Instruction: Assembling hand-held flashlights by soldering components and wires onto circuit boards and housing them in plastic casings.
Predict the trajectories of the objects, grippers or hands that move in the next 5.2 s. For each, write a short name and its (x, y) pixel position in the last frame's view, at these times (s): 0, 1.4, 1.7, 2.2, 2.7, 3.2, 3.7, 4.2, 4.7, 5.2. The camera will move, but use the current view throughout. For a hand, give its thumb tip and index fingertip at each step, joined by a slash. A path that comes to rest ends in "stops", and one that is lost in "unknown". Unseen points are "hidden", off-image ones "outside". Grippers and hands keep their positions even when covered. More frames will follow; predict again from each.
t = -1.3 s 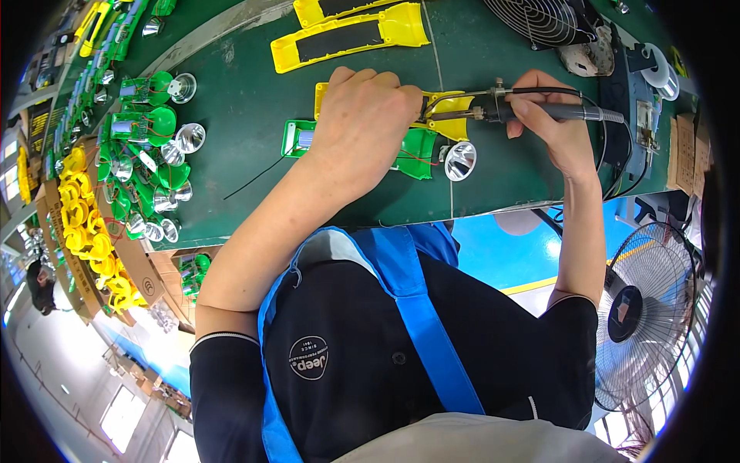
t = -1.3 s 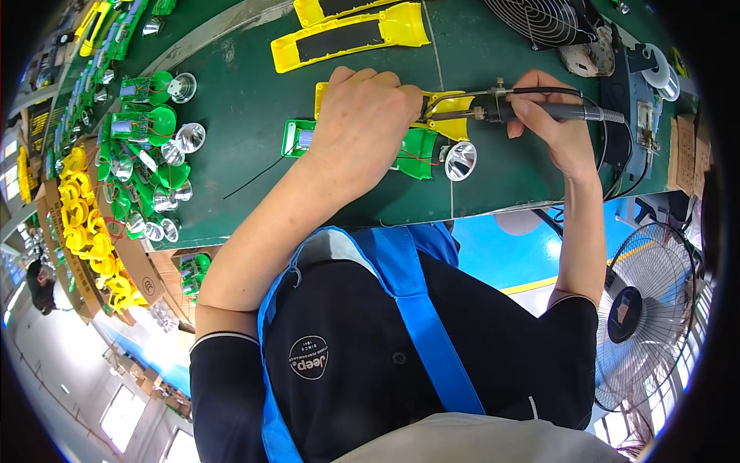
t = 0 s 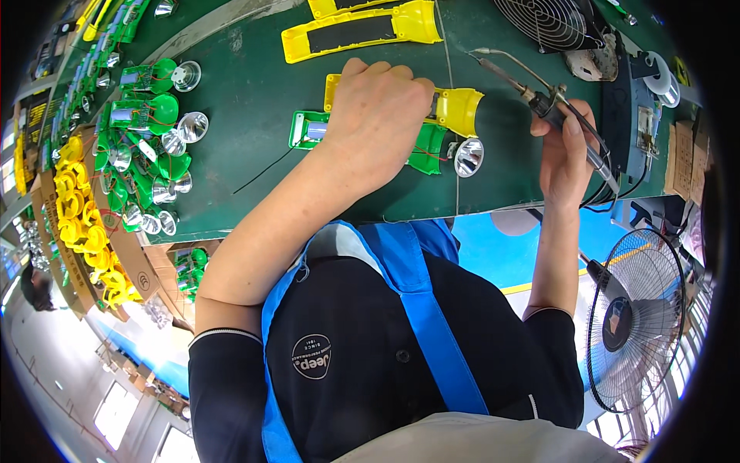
soldering iron with solder feed tube: (553, 116) (511, 143) (502, 144) (502, 151) (525, 131) (493, 37) (516, 102) (499, 102) (493, 107) (543, 100)
yellow flashlight cover with black panel: (405, 104) (401, 102) (401, 102) (401, 102) (401, 102) (402, 100) (288, 21) outside outside outside
green flashlight body with circuit board and reflector: (370, 139) (383, 146) (380, 144) (379, 144) (381, 145) (378, 140) (320, 29) outside outside outside
yellow flashlight cover with black panel: (358, 31) (358, 31) (358, 31) (358, 31) (358, 31) (368, 26) (425, 79) (414, 83) (404, 94) (435, 76)
left hand: (406, 108)/(412, 105) (373, 151)/(373, 146) (377, 149)/(378, 145) (380, 146)/(377, 143) (379, 147)/(377, 144) (369, 107)/(372, 73) (280, 67)/(242, 47) unknown
right hand: (569, 119)/(554, 104) (514, 129)/(503, 128) (495, 135)/(493, 131) (493, 143)/(493, 135) (538, 127)/(522, 115) (464, 31)/(481, 3) (497, 98)/(519, 82) (481, 111)/(506, 90) (474, 119)/(498, 95) (519, 98)/(540, 73)

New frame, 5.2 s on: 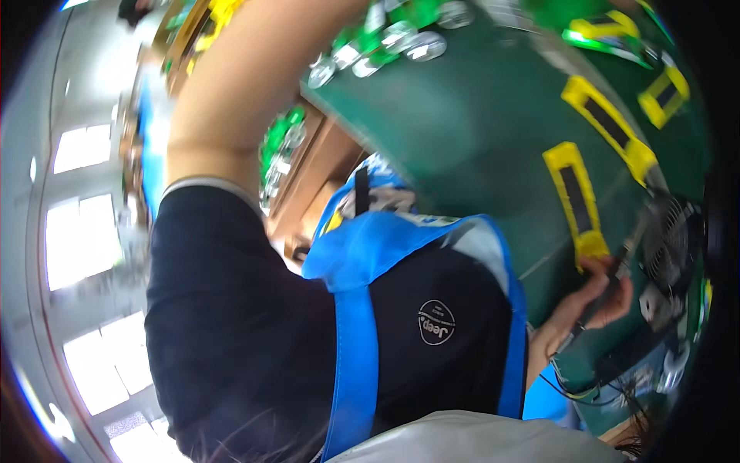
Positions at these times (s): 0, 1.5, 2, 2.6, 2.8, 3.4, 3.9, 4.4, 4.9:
soldering iron with solder feed tube: (609, 284) (582, 232) (613, 224) (571, 301) (575, 293) (561, 279) (560, 275) (564, 278) (597, 287)
yellow flashlight cover with black panel: (575, 203) (556, 185) (577, 158) stops
green flashlight body with circuit board and reflector: hidden outside (518, 116) (531, 180) (531, 180) (528, 177) (528, 177) (518, 178) (508, 179)
right hand: (599, 267)/(623, 267) (566, 236)/(590, 230) (602, 222)/(625, 213) (579, 324)/(578, 308) (584, 311)/(578, 298) (569, 282)/(569, 276) (565, 276)/(568, 271) (572, 286)/(573, 278) (590, 301)/(604, 292)

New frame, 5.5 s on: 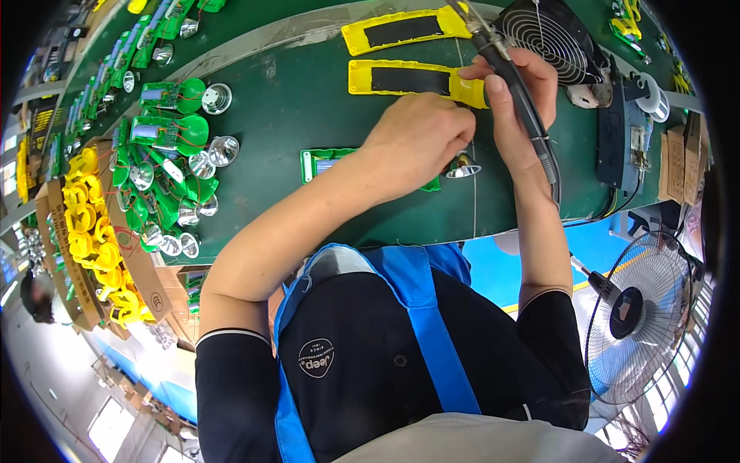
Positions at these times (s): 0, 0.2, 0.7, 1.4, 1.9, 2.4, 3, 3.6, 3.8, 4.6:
soldering iron with solder feed tube: (499, 64) (474, 75) (516, 124) (501, 132) (507, 134) (502, 136) (511, 135) (514, 139) (514, 139) (534, 110)
yellow flashlight cover with black panel: (416, 81) (412, 78) (442, 123) (439, 127) (439, 127) (437, 126) (440, 125) (442, 124) (442, 124) (449, 119)
left hand: (461, 146)/(456, 135) (433, 125)/(427, 115) (393, 110)/(393, 104) (393, 119)/(393, 115) (393, 117)/(390, 115) (399, 114)/(394, 118) (393, 117)/(392, 115) unknown
right hand: (487, 80)/(507, 53) (467, 86)/(482, 59) (519, 118)/(512, 114) (494, 119)/(493, 119) (506, 124)/(502, 122) (499, 126)/(497, 123) (522, 131)/(513, 124) (525, 135)/(515, 128) (526, 136)/(517, 126) (544, 118)/(540, 98)

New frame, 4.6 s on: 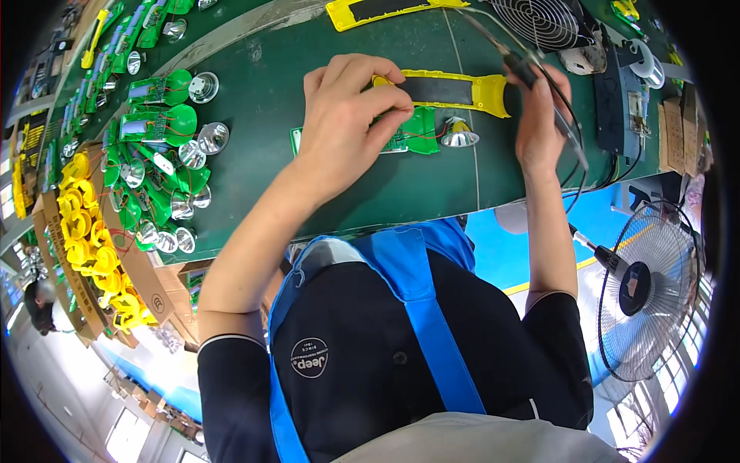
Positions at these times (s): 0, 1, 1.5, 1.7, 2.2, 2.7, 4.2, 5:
soldering iron with solder feed tube: (527, 76) (526, 105) (522, 107) (534, 112) (522, 100) (505, 109) (515, 131) (501, 136)
yellow flashlight cover with black panel: (442, 91) (407, 99) (406, 99) (408, 99) (410, 99) (408, 95) stops
green flashlight body with circuit board and reflector: (368, 135) (368, 135) (368, 135) (368, 135) (368, 135) (368, 135) (387, 137) (387, 138)
left hand: (401, 119)/(402, 109) (418, 97)/(414, 100) (419, 97)/(411, 102) (421, 97)/(412, 103) (424, 96)/(413, 101) (415, 99)/(416, 99) (376, 141)/(381, 137) (374, 138)/(380, 134)
right hand: (539, 84)/(533, 65) (524, 94)/(517, 95) (518, 100)/(514, 96) (535, 106)/(525, 101) (532, 119)/(530, 98) (502, 124)/(511, 103) (527, 122)/(510, 119) (497, 128)/(493, 121)

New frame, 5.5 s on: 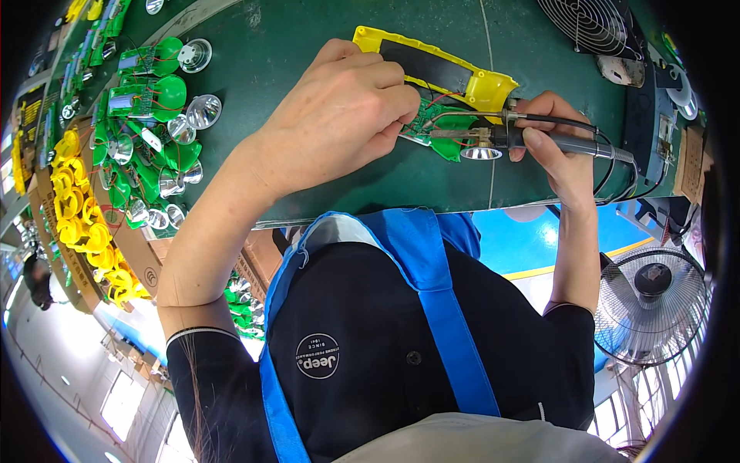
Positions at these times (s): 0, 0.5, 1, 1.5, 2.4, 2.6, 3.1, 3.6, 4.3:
soldering iron with solder feed tube: (530, 139) (541, 134) (537, 133) (527, 135) (544, 125) (568, 112) (545, 9) (547, 67) (519, 77)
yellow flashlight cover with black panel: (432, 68) (432, 68) (432, 68) (432, 68) (432, 68) (432, 68) (430, 81) outside outside
yellow flashlight cover with black panel: hidden hidden hidden hidden hidden hidden outside (466, 41) (445, 42)
green flashlight body with circuit board and reflector: (401, 120) (401, 121) (400, 121) (403, 124) (403, 121) (402, 119) (407, 119) outside outside
left hand: (390, 120)/(391, 117) (390, 121)/(395, 119) (391, 124)/(397, 121) (407, 115)/(395, 119) (400, 118)/(394, 121) (403, 116)/(400, 115) (400, 83)/(406, 52) (318, 12)/outside unknown
right hand: (525, 131)/(522, 122) (548, 127)/(536, 117) (543, 126)/(532, 115) (528, 126)/(522, 117) (561, 125)/(545, 111) (587, 122)/(571, 98) (523, 9)/outside (520, 65)/(545, 45) (504, 81)/(528, 60)

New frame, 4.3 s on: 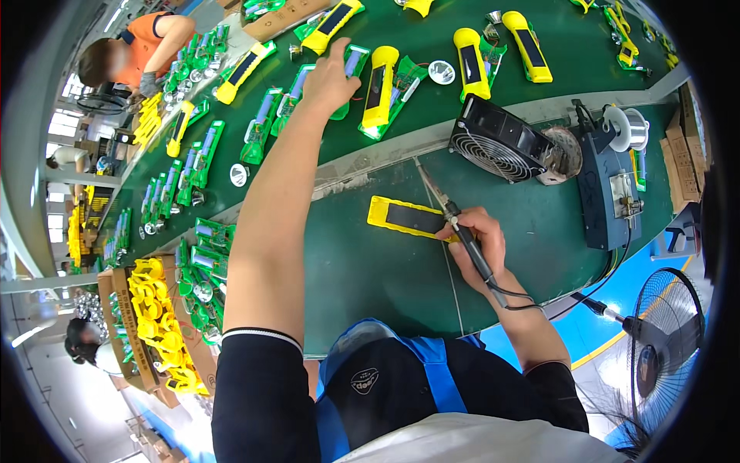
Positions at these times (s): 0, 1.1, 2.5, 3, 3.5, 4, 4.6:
soldering iron with solder feed tube: (462, 234) (524, 271) (501, 288) (512, 271) (481, 243) (471, 214) (451, 228)
yellow flashlight cover with black panel: (414, 219) (413, 207) stops
green flashlight body with circuit board and reflector: (349, 79) (408, 279) (407, 271) (406, 270) (382, 288) stops
left hand: (357, 81)/(344, 46) (420, 289)/(419, 283) (409, 273)/(413, 270) (408, 275)/(412, 272) (416, 282)/(417, 277) (437, 265)/(436, 255) (405, 253)/(405, 247)
right hand: (454, 239)/(465, 219) (543, 275)/(532, 268) (504, 289)/(507, 277) (522, 277)/(521, 261) (474, 256)/(488, 232) (460, 218)/(474, 193) (443, 226)/(451, 208)

